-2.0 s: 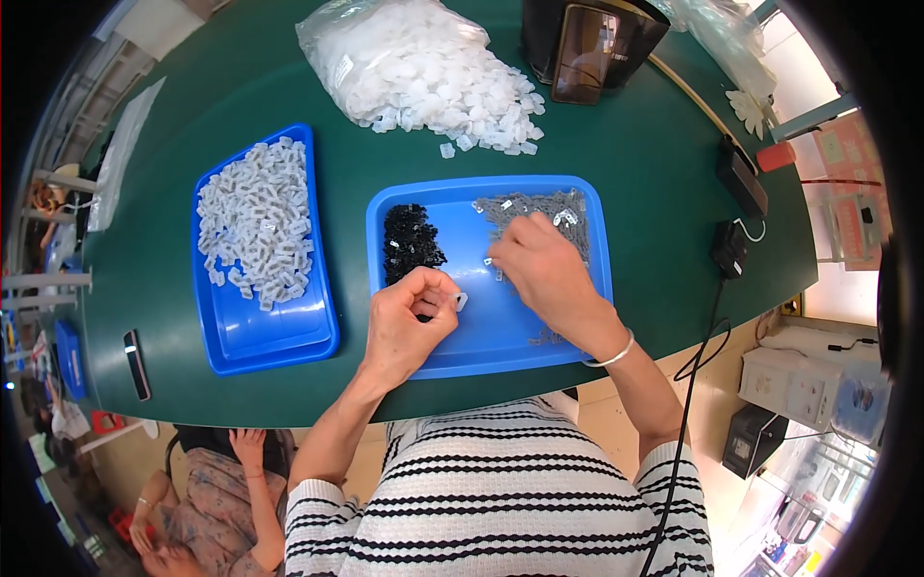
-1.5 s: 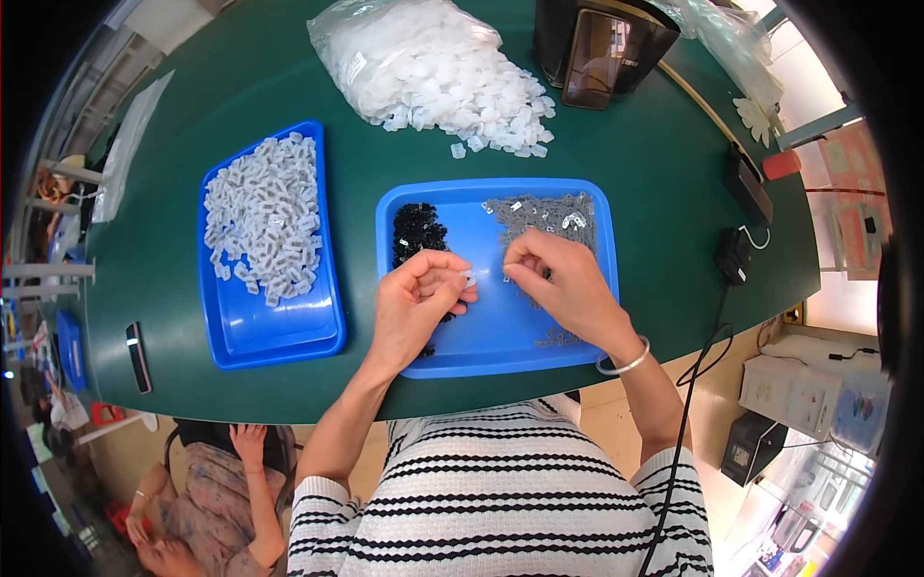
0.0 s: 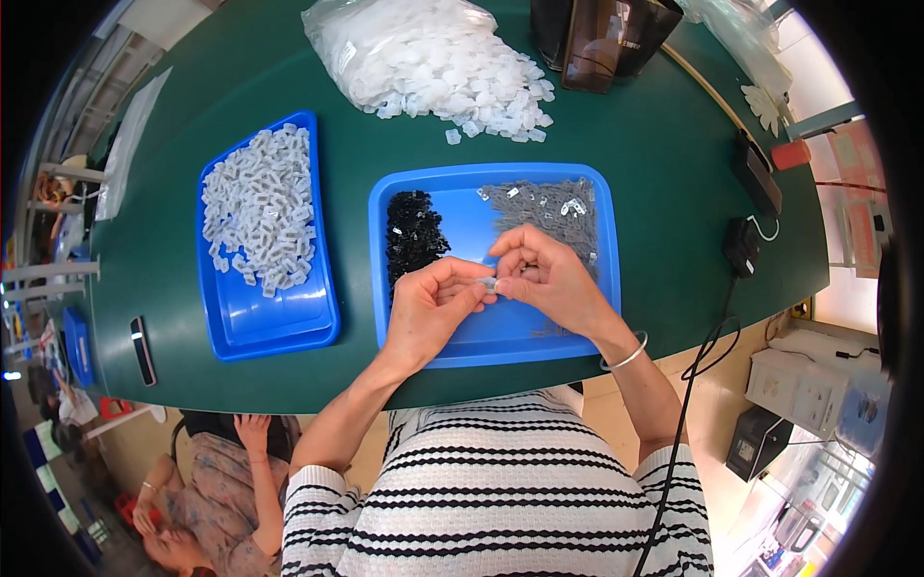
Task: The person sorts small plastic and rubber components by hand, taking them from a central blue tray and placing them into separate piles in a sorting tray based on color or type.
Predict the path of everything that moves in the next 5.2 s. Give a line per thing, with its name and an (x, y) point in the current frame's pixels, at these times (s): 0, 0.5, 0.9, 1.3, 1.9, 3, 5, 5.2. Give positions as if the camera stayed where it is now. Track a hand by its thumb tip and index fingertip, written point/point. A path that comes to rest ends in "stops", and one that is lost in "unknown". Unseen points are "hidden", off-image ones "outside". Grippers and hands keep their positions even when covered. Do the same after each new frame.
small white plastic housing: hidden hidden hidden hidden (481, 230) (506, 249) (500, 288) (501, 294)
left hand: (482, 287)/(489, 277) (262, 257)/(258, 248) (332, 194)/(334, 179) (452, 146)/(439, 138) (477, 235)/(474, 224) (498, 254)/(499, 236) (494, 296)/(491, 287) (491, 297)/(489, 288)
right hand: (498, 285)/(495, 258) (480, 282)/(473, 275) (477, 312)/(470, 305) (487, 314)/(483, 304) (543, 262)/(540, 254) (528, 264)/(533, 255) (508, 297)/(518, 251) (509, 304)/(511, 258)

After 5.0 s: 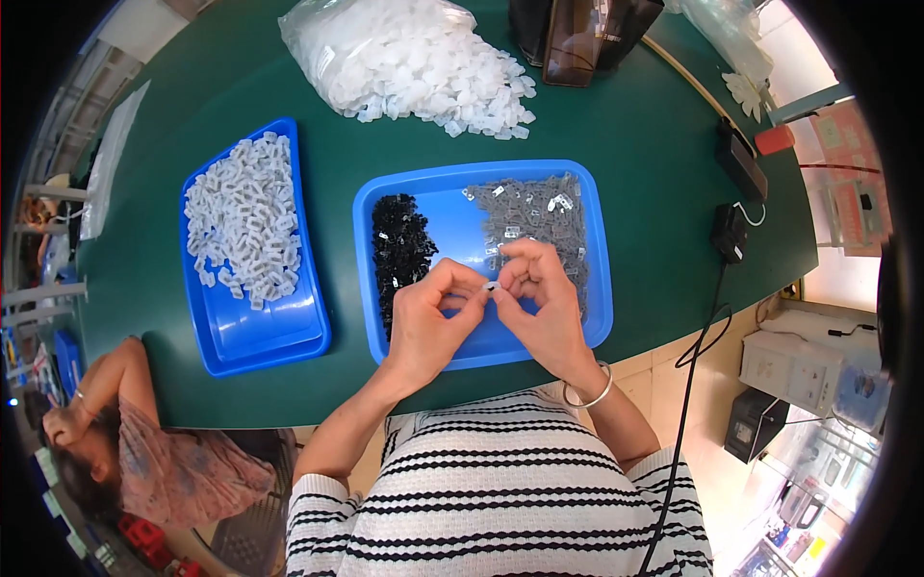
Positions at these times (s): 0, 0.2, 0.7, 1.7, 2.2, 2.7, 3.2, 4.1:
small white plastic housing: (489, 288) (491, 294) (494, 293) (469, 262) (501, 261) (494, 262) (501, 299) hidden
small gray insert: hidden hidden hidden (515, 233) (508, 259) (498, 261) (502, 298) hidden
left hand: (484, 296)/(480, 288) (481, 298)/(478, 289) (490, 300)/(490, 288) (463, 263)/(459, 254) (496, 270)/(496, 253) (487, 272)/(490, 253) (485, 297)/(503, 283) (252, 258)/(249, 249)
right hand: (498, 297)/(505, 250) (499, 304)/(499, 258) (500, 298)/(499, 259) (519, 236)/(517, 238) (517, 258)/(517, 257) (508, 261)/(508, 260) (500, 303)/(499, 282) (472, 290)/(466, 282)

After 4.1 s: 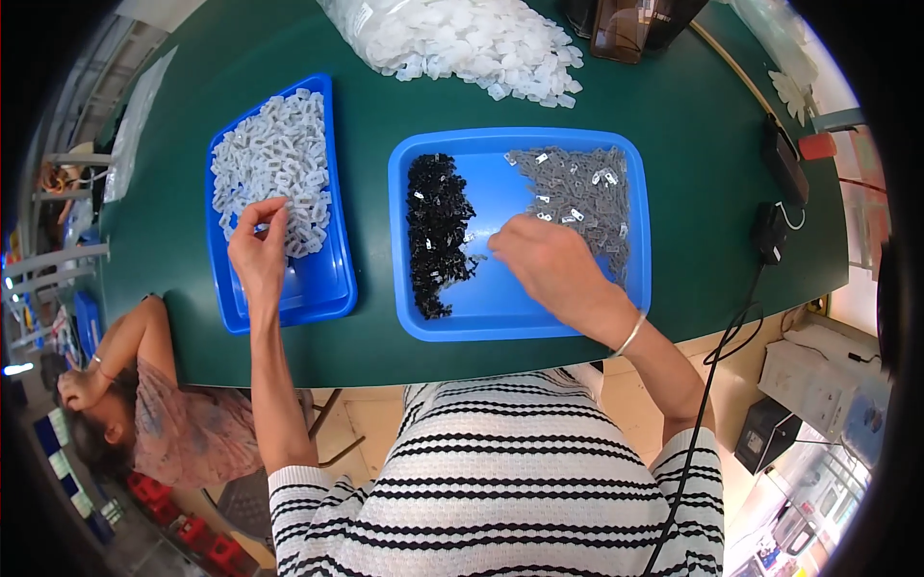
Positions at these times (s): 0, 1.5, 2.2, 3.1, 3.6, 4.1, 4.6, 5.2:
small white plastic housing: hidden hidden (559, 221) (546, 222) (536, 249) (526, 246) (539, 253) (458, 231)
left hand: (282, 214)/(279, 205) (481, 144)/(478, 136) (560, 225)/(560, 208) (542, 235)/(542, 208) (531, 261)/(541, 241) (517, 258)/(518, 246) (529, 262)/(530, 247) (449, 237)/(450, 223)
right hand: (510, 259)/(504, 250) (563, 269)/(555, 262) (605, 239)/(596, 232) (558, 234)/(563, 226) (542, 255)/(552, 223) (537, 253)/(542, 219) (540, 260)/(547, 223) (571, 116)/(585, 74)

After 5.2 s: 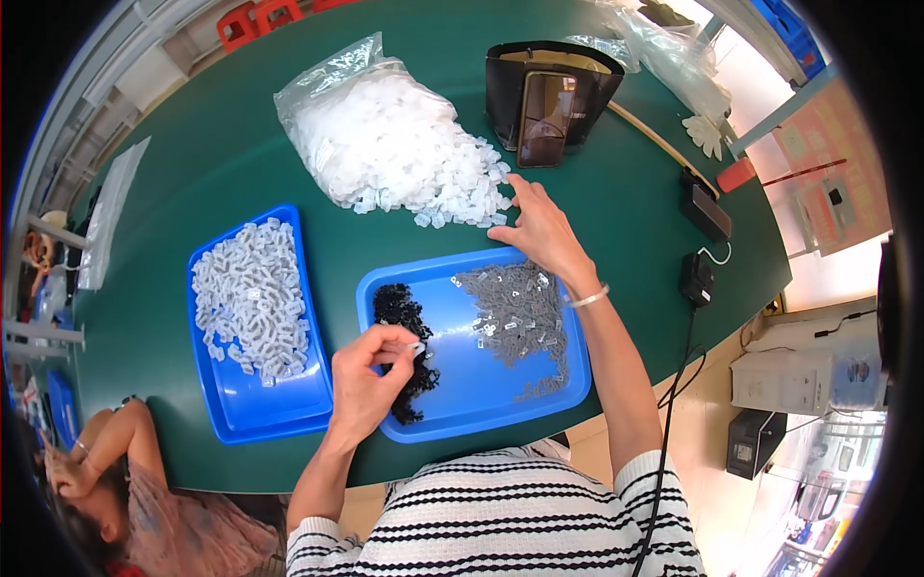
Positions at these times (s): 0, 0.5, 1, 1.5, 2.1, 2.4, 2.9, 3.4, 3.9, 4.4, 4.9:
small white plastic housing: (417, 349) (417, 294) (421, 289) (376, 320) (423, 347) (435, 346) (455, 333) (485, 336) (483, 349) (482, 353) (474, 343)
small gray insert: hidden hidden hidden hidden hidden hidden (482, 326) (493, 332) (490, 338) stops
left hand: (410, 355)/(410, 343) (409, 299)/(409, 291) (411, 293)/(412, 283) (368, 317)/(375, 307) (417, 347)/(425, 336) (426, 346)/(433, 335) (448, 333)/(453, 321) (475, 342)/(483, 335) (479, 336)/(488, 339) (480, 351)/(484, 348) (467, 342)/(476, 324)
right hand: (501, 228)/(511, 187) (482, 226)/(486, 191) (484, 280)/(485, 276) (496, 286)/(488, 281) (489, 303)/(490, 295) (478, 311)/(473, 298) (493, 324)/(486, 322) (500, 336)/(504, 333) (502, 349)/(491, 319) (499, 347)/(496, 338) (491, 342)/(493, 342)

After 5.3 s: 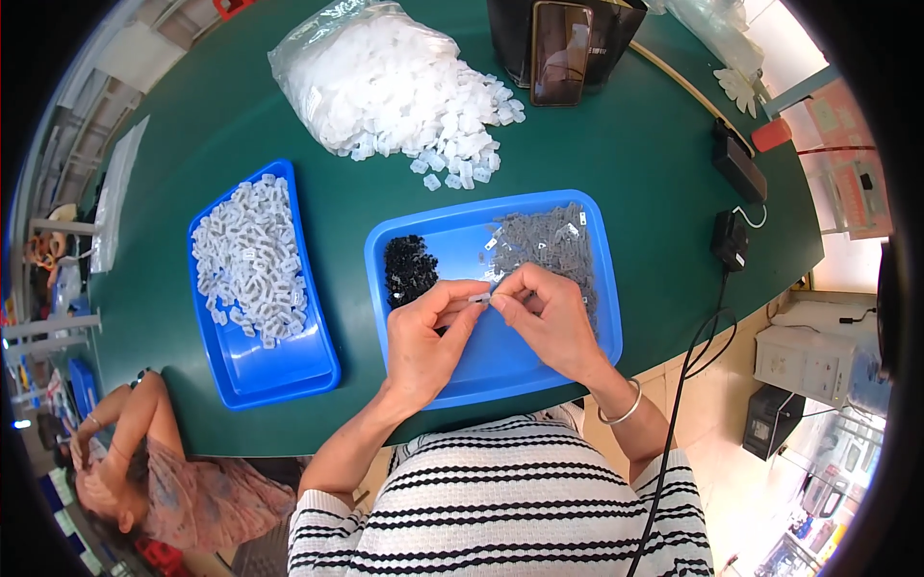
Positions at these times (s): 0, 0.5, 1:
small white plastic housing: (482, 299) (484, 319) hidden
small gray insert: (489, 294) (486, 318) hidden
left hand: (478, 310)/(482, 289) (473, 321)/(488, 303) (250, 288)/(252, 279)
right hand: (498, 299)/(504, 300) (488, 322)/(502, 317) (461, 245)/(447, 239)

